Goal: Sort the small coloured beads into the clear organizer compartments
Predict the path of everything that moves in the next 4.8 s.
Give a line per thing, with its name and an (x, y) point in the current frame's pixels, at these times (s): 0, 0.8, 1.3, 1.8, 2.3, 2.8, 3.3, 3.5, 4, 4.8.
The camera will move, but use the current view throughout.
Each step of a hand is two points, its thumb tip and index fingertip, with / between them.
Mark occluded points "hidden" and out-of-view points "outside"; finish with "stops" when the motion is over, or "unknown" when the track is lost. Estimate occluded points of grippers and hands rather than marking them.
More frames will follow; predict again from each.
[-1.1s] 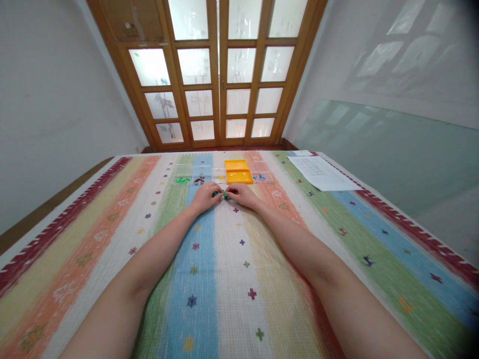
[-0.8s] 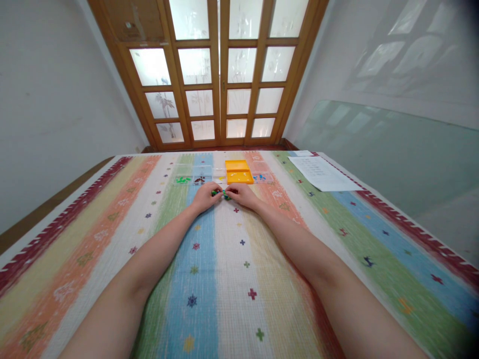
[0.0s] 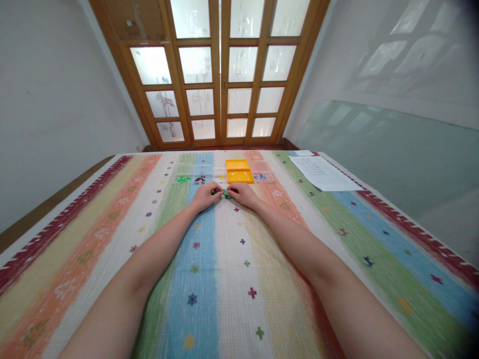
small green bead: (222, 191) (181, 180) hidden hidden hidden hidden hidden hidden hidden hidden
small green bead: hidden hidden hidden hidden (209, 192) (201, 183) (178, 179) (181, 178) hidden hidden
left hand: (222, 193)/(222, 194) (186, 178)/(186, 179) (198, 182)/(199, 182) (205, 194)/(211, 195) (209, 196)/(212, 196) (204, 185)/(205, 184) (182, 180)/(183, 177) (183, 180)/(184, 176) (182, 180)/(185, 175) (205, 193)/(206, 193)

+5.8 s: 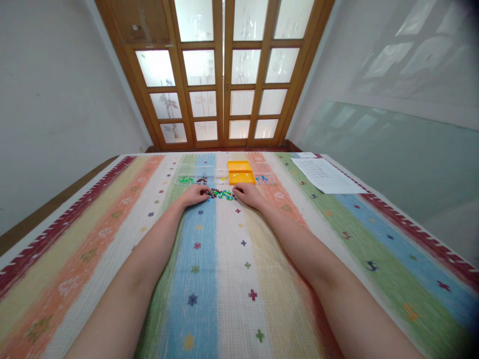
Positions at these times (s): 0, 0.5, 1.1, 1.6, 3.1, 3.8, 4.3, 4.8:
small green bead: (209, 192) (208, 193) (208, 191) (190, 178) hidden hidden hidden hidden
left hand: (210, 198)/(213, 196) (210, 198)/(212, 197) (209, 196)/(210, 195) (192, 178)/(191, 176) (207, 197)/(208, 197) (209, 195)/(208, 195) (206, 186)/(205, 186) (194, 178)/(195, 176)

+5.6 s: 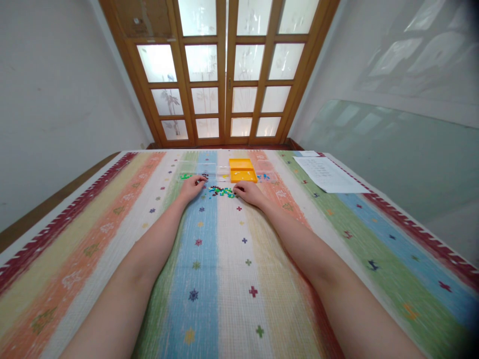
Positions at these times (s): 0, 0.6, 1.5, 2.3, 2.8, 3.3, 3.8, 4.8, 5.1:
small blue bead: hidden hidden (231, 186) (262, 173) hidden hidden hidden hidden hidden
small blue bead: hidden hidden hidden hidden hidden (233, 188) (239, 181) (254, 174) (257, 172)
left hand: (203, 183)/(207, 181) (212, 191)/(214, 191) (223, 189)/(223, 190) (215, 186)/(217, 187) (209, 185)/(211, 186) stops
right hand: (235, 190)/(234, 193) (235, 190)/(234, 193) (231, 189)/(230, 190) (262, 173)/(260, 173) (245, 182)/(241, 182) (235, 190)/(233, 192) (241, 184)/(237, 185) (254, 174)/(251, 174) (257, 173)/(254, 172)

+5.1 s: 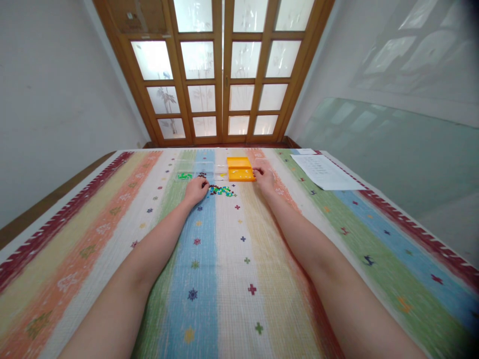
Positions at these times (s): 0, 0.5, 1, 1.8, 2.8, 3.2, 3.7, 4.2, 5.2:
small blue bead: hidden hidden hidden hidden hidden (223, 187) (265, 170) (263, 171) hidden
left hand: (208, 185)/(209, 187) (208, 185)/(209, 187) (208, 185)/(209, 187) (208, 185)/(209, 187) (204, 179)/(206, 181) (205, 180)/(206, 182) (204, 188)/(203, 189) (203, 194)/(205, 193) (185, 176)/(184, 174)
right hand: (255, 171)/(252, 170) (236, 194)/(232, 195) (234, 192)/(232, 193) (268, 172)/(266, 170) (214, 205)/(210, 203) (225, 190)/(224, 191) (265, 169)/(263, 169) (265, 171)/(261, 170) (258, 173)/(254, 172)

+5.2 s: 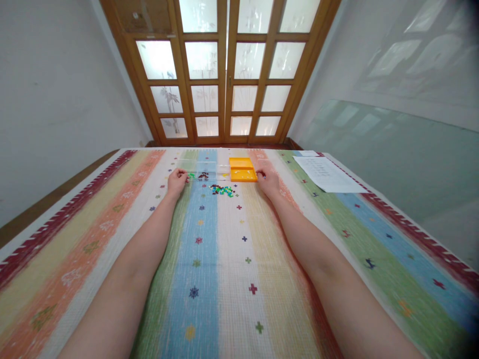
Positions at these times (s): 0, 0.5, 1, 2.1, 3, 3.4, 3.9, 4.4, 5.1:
left hand: (187, 175)/(187, 173) (187, 175)/(186, 171) (195, 178)/(198, 177) (208, 181)/(208, 180) (200, 177)/(204, 174) (208, 185)/(210, 185) (211, 190)/(214, 188) (218, 185)/(219, 185) (222, 186)/(222, 186)
right hand: (260, 174)/(256, 173) (251, 178)/(246, 177) (236, 191)/(234, 192) (235, 190)/(235, 192) (235, 190)/(235, 192) (235, 190)/(235, 192) (235, 190)/(234, 192) (233, 189)/(233, 190) (232, 184)/(233, 186)

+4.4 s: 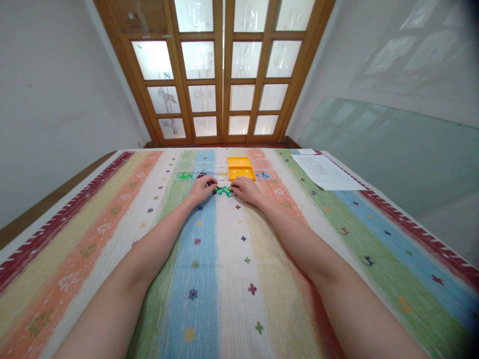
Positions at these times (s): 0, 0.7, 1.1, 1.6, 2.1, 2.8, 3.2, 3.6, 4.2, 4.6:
small blue bead: (231, 185) (230, 183) (253, 173) hidden hidden hidden hidden hidden hidden hidden
small yellow bead: hidden hidden hidden hidden (224, 188) (227, 175) (221, 173) hidden hidden hidden
left hand: (216, 185)/(217, 185) (220, 186)/(221, 186) (211, 184)/(213, 185) (208, 186)/(211, 186) stops
right hand: (231, 188)/(231, 190) (230, 184)/(231, 186) (253, 172)/(253, 174) (229, 187)/(226, 185) (226, 191)/(221, 191) (230, 179)/(224, 177) (225, 176)/(220, 174) (216, 188)/(214, 189) (220, 188)/(215, 189) (221, 187)/(218, 188)

